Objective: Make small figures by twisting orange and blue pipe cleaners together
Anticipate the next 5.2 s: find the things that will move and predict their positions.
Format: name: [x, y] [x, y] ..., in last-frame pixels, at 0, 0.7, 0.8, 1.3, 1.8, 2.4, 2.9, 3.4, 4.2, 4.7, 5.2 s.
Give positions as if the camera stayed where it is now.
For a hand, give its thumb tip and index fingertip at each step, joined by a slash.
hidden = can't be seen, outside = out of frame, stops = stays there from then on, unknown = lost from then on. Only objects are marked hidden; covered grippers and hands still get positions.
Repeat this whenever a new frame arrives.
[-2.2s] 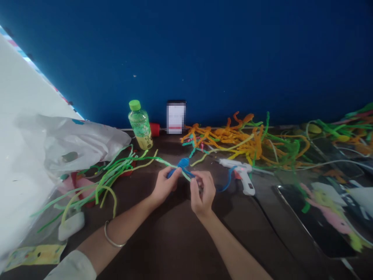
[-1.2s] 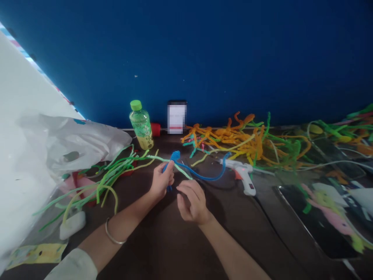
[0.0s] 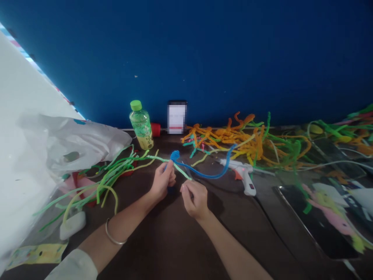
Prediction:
blue pipe cleaner figure with pale green arms: [173, 163] [174, 163] [174, 163] [172, 162] [174, 163] [172, 162] [173, 164] [172, 164] [179, 169] stops
left hand: [173, 161]/[169, 171] [173, 162]/[169, 172] [173, 161]/[169, 172] [169, 159]/[167, 172] [171, 161]/[167, 173] [166, 159]/[167, 173] [174, 163]/[176, 170] [170, 159]/[173, 167] [178, 166]/[184, 170] [180, 169]/[179, 157] [178, 168]/[176, 158]
right hand: [184, 186]/[183, 195] [184, 186]/[183, 196] [184, 186]/[183, 196] [184, 186]/[184, 196] [184, 186]/[184, 196] [179, 188]/[184, 197] [188, 175]/[187, 176] [194, 172]/[193, 163] [187, 174]/[183, 170] [189, 172]/[186, 174] [185, 174]/[181, 171]

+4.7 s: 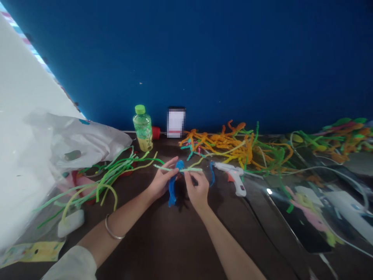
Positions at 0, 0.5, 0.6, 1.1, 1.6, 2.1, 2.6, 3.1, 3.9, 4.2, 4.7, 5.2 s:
blue pipe cleaner figure with pale green arms: [178, 171] [177, 171] [177, 171] [176, 170] [175, 169] [176, 168] [178, 169] [178, 171] [174, 175] [168, 180] [165, 176] [158, 169]
left hand: [179, 169]/[178, 158] [177, 169]/[175, 159] [177, 169]/[174, 159] [177, 169]/[175, 162] [173, 167]/[175, 161] [174, 167]/[177, 161] [176, 170]/[179, 163] [177, 169]/[178, 162] [176, 177]/[176, 177] [170, 184]/[170, 184] [167, 176]/[167, 178] [159, 169]/[160, 169]
right hand: [187, 172]/[184, 174] [183, 175]/[179, 171] [183, 175]/[178, 171] [180, 180]/[177, 175] [180, 177]/[176, 171] [179, 174]/[176, 171] [181, 169]/[182, 169] [183, 170]/[184, 170] [181, 176]/[177, 178] [177, 184]/[173, 184] [172, 175]/[171, 179] [163, 168]/[163, 166]

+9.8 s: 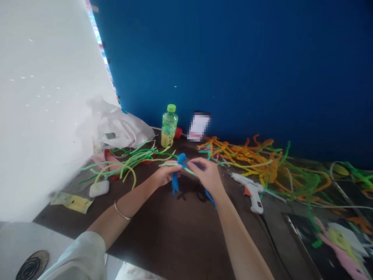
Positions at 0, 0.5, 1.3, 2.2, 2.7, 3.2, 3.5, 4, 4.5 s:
right hand: [188, 163]/[189, 164] [183, 167]/[182, 165] [185, 166]/[183, 165] [186, 167]/[186, 167] [179, 167]/[179, 170] [185, 167]/[184, 169] [188, 165]/[186, 167] [190, 163]/[190, 167] [181, 167]/[180, 172]

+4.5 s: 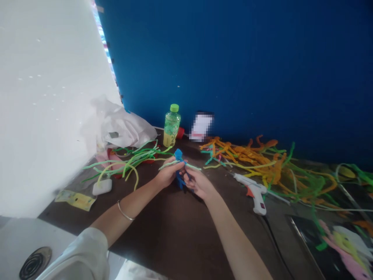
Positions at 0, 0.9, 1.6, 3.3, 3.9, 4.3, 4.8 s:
left hand: [184, 163]/[183, 161] [187, 166]/[178, 166] [185, 169]/[180, 166] [185, 166]/[183, 166] [188, 168]/[186, 169] [187, 171]/[185, 169] [183, 162]/[182, 160]
right hand: [184, 167]/[183, 171] [191, 170]/[188, 171] [193, 163]/[193, 165] [192, 166]/[188, 165] [193, 167]/[192, 168] [191, 165]/[191, 166] [184, 167]/[184, 171]

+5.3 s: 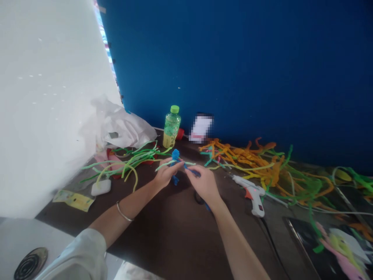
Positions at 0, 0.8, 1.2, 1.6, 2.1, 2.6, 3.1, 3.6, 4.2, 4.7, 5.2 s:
right hand: [187, 170]/[186, 170] [191, 166]/[190, 169] [186, 165]/[185, 175] [182, 166]/[180, 176] [183, 173]/[181, 177] [194, 165]/[192, 164] [189, 164]/[187, 169] [179, 169]/[176, 177] [183, 172]/[182, 176] [193, 165]/[192, 167] [182, 168]/[179, 181]

